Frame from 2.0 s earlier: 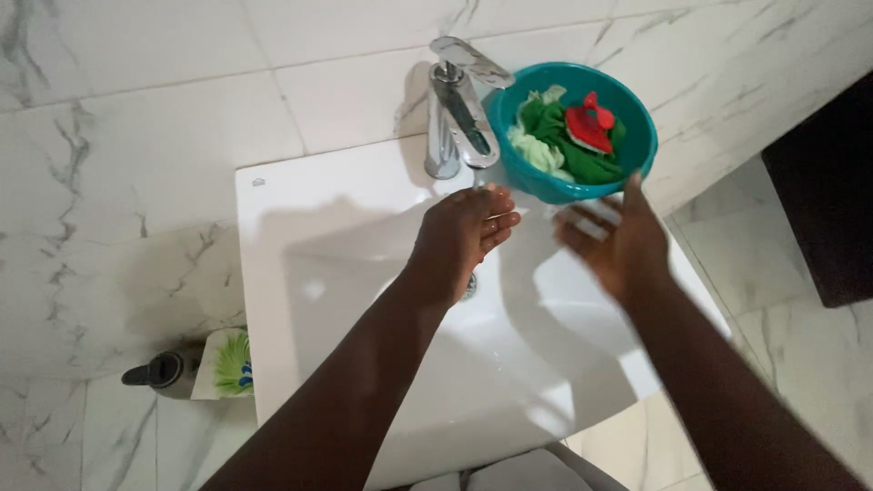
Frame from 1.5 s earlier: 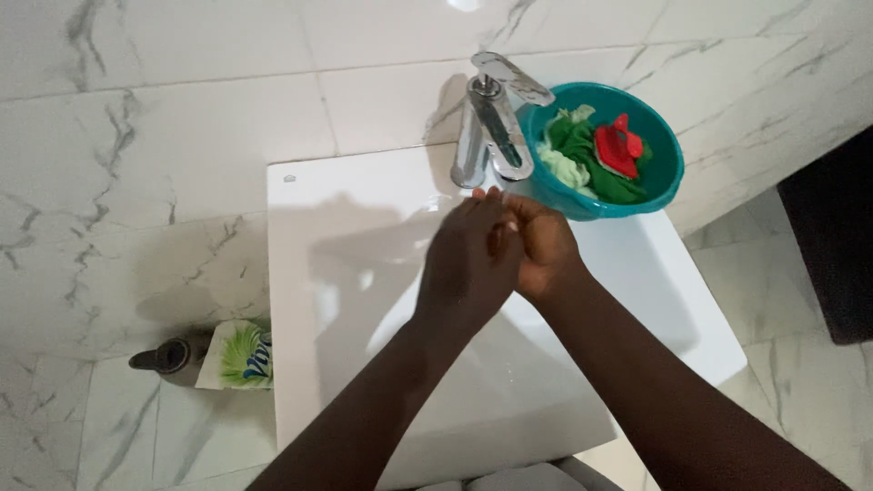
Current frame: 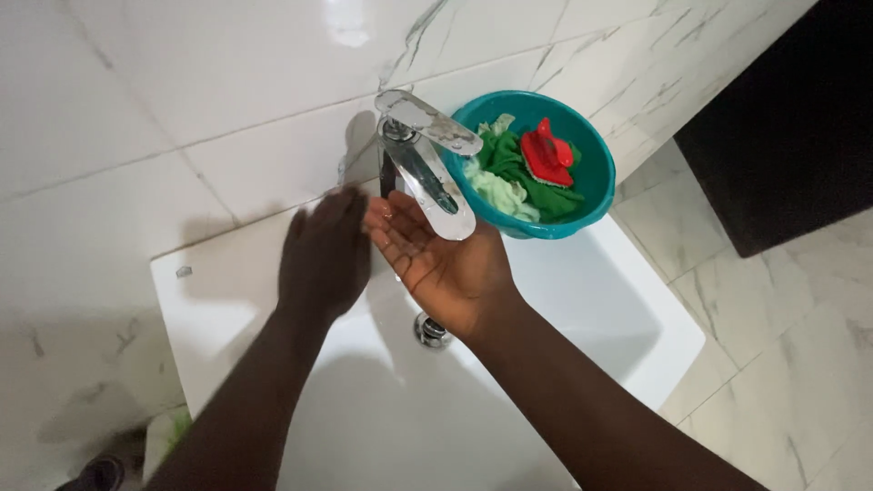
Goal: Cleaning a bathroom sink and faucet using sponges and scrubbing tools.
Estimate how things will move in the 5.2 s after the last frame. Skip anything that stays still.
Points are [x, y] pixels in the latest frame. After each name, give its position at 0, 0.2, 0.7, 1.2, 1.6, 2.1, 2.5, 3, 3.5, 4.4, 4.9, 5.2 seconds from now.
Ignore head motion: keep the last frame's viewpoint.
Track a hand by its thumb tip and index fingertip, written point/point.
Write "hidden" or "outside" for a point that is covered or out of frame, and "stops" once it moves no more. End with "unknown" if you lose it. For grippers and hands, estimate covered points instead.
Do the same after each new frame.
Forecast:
left hand: [368, 238]/[369, 206] [309, 269]/[287, 233] [243, 293]/[186, 268] [277, 271]/[282, 234] [266, 304]/[239, 269] [245, 298]/[218, 268] [248, 303]/[219, 272] [301, 392]/[294, 366] [242, 334]/[225, 287] [313, 439]/[333, 439] [306, 355]/[299, 344] [321, 380]/[310, 407]
right hand: [451, 185]/[393, 196] [452, 186]/[398, 199] [393, 224]/[372, 241] [449, 222]/[413, 224] [462, 204]/[427, 205] [413, 234]/[392, 242] [343, 271]/[313, 274] [454, 220]/[428, 209] [297, 304]/[253, 320] [459, 210]/[436, 204] [265, 375]/[236, 390] [390, 280]/[360, 278]

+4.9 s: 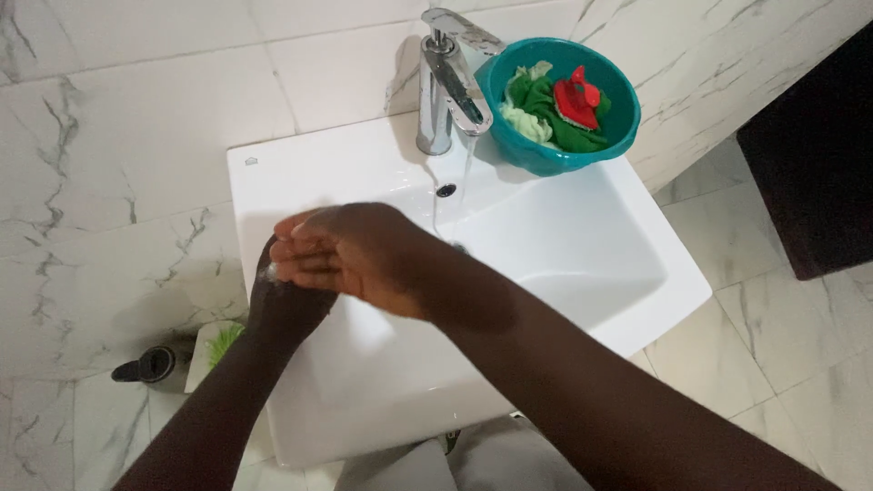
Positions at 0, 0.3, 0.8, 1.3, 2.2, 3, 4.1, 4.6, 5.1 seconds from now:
left hand: [340, 253]/[336, 246] [350, 269]/[338, 293] [379, 318]/[379, 347] [318, 289]/[321, 274] [359, 319]/[370, 331] [341, 294]/[336, 276] [362, 329]/[356, 342] [362, 305]/[338, 331] [426, 355]/[415, 349]
right hand: [308, 221]/[284, 238] [419, 178]/[395, 179] [486, 133]/[459, 122] [379, 223]/[352, 236] [474, 135]/[456, 123] [338, 270]/[320, 269] [483, 129]/[458, 114] [384, 209]/[362, 230] [395, 217]/[375, 220]

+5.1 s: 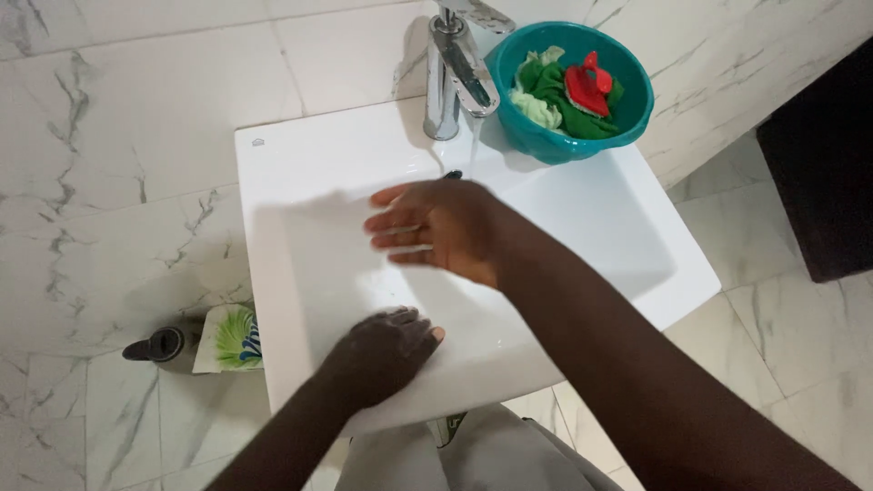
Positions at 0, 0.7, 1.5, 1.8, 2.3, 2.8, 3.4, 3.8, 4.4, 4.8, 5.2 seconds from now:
left hand: [428, 345]/[418, 340] [374, 263]/[374, 277] [335, 273]/[329, 231] [378, 321]/[369, 313] [401, 315]/[378, 344] [389, 318]/[378, 345] [398, 386]/[371, 341] [551, 324]/[536, 304] [446, 265]/[444, 253] [444, 266]/[442, 246] [468, 187]/[484, 191]
right hand: [395, 206]/[376, 209] [489, 117]/[463, 106] [358, 201]/[338, 215] [490, 116]/[453, 114] [488, 108]/[465, 102] [388, 250]/[368, 277] [463, 285]/[430, 291] [577, 239]/[550, 248] [530, 185]/[501, 191] [518, 101]/[493, 96] [458, 173]/[440, 159]

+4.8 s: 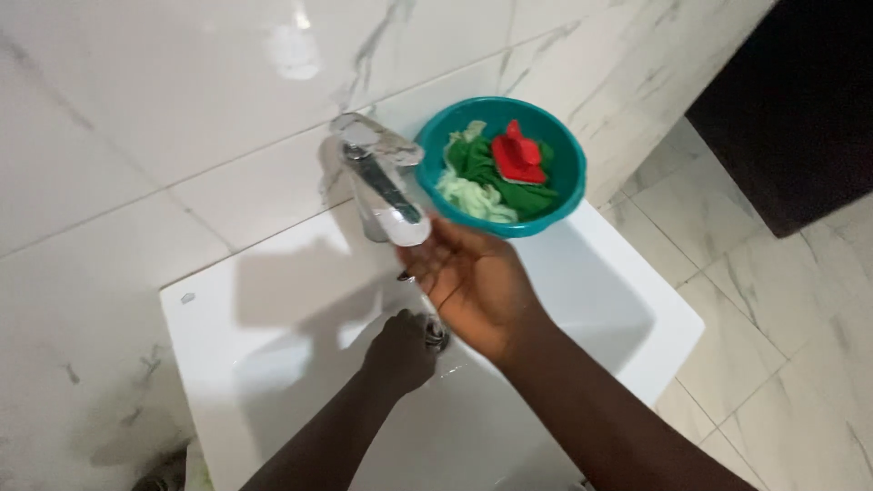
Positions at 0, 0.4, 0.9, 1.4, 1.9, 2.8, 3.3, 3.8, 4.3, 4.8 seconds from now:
green cloth: [496, 181] [496, 181] [496, 181] [479, 174] [487, 132] [533, 117] [536, 134] [524, 127] [497, 115] [501, 155]
left hand: [424, 350]/[417, 328] [425, 269]/[443, 267] [417, 254]/[436, 253] [449, 232]/[454, 229] [450, 239]/[449, 233] [451, 103]/[503, 107] [501, 93]/[480, 138] [534, 108]/[491, 89] [535, 94]/[504, 118] [513, 117]/[502, 121]
right hand: [442, 218]/[417, 216] [401, 303]/[382, 287] [510, 206]/[510, 196] [514, 204]/[516, 193] [520, 76]/[526, 64] [616, 66]/[603, 71] [499, 202]/[523, 109] [523, 164]/[542, 130] [498, 116]/[509, 108] [545, 110]/[510, 108]

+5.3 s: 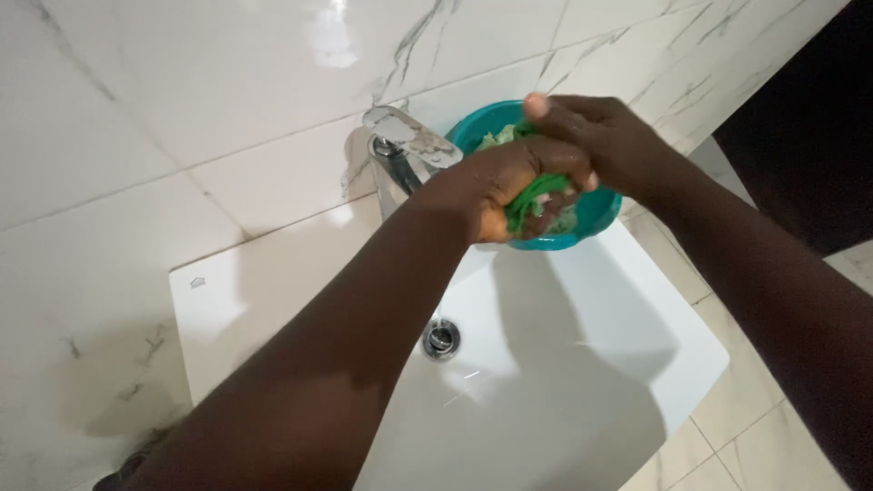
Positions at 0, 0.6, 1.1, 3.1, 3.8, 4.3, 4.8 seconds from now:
green cloth: [536, 198] [539, 139] [531, 142] [548, 147] [441, 361] [425, 385] [418, 372]
left hand: [590, 177]/[577, 180] [556, 166]/[518, 126] [564, 164]/[529, 172] [540, 186]/[507, 151] [471, 391]/[453, 365] [432, 344]/[421, 351] [421, 327]/[420, 321]
right hand: [539, 103]/[528, 130] [531, 114]/[541, 122] [565, 151]/[525, 84] [781, 239]/[722, 173] [453, 358]/[463, 333] [388, 350]/[388, 327] [407, 299]/[419, 288]

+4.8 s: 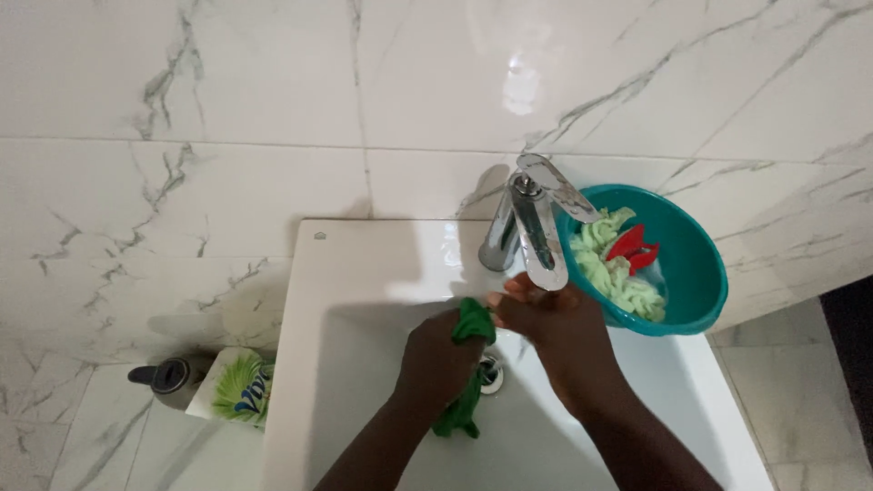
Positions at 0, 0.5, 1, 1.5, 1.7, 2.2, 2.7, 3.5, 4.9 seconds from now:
green cloth: [468, 368] [473, 384] [487, 382] [508, 384] [506, 370] [510, 376] [506, 377] [512, 350] [527, 349]
left hand: [487, 331]/[486, 325] [497, 325]/[496, 340] [514, 309]/[522, 308] [493, 290]/[498, 298] [488, 279]/[502, 287] [502, 312]/[507, 320] [517, 311]/[509, 313] [513, 348]/[503, 350] [518, 330]/[499, 312]
right hand: [496, 299]/[506, 295] [500, 283]/[504, 312] [510, 303]/[516, 306] [534, 304]/[511, 326] [537, 303]/[532, 320] [539, 324]/[522, 324] [507, 331]/[512, 338] [575, 308]/[566, 303] [549, 310]/[559, 296]

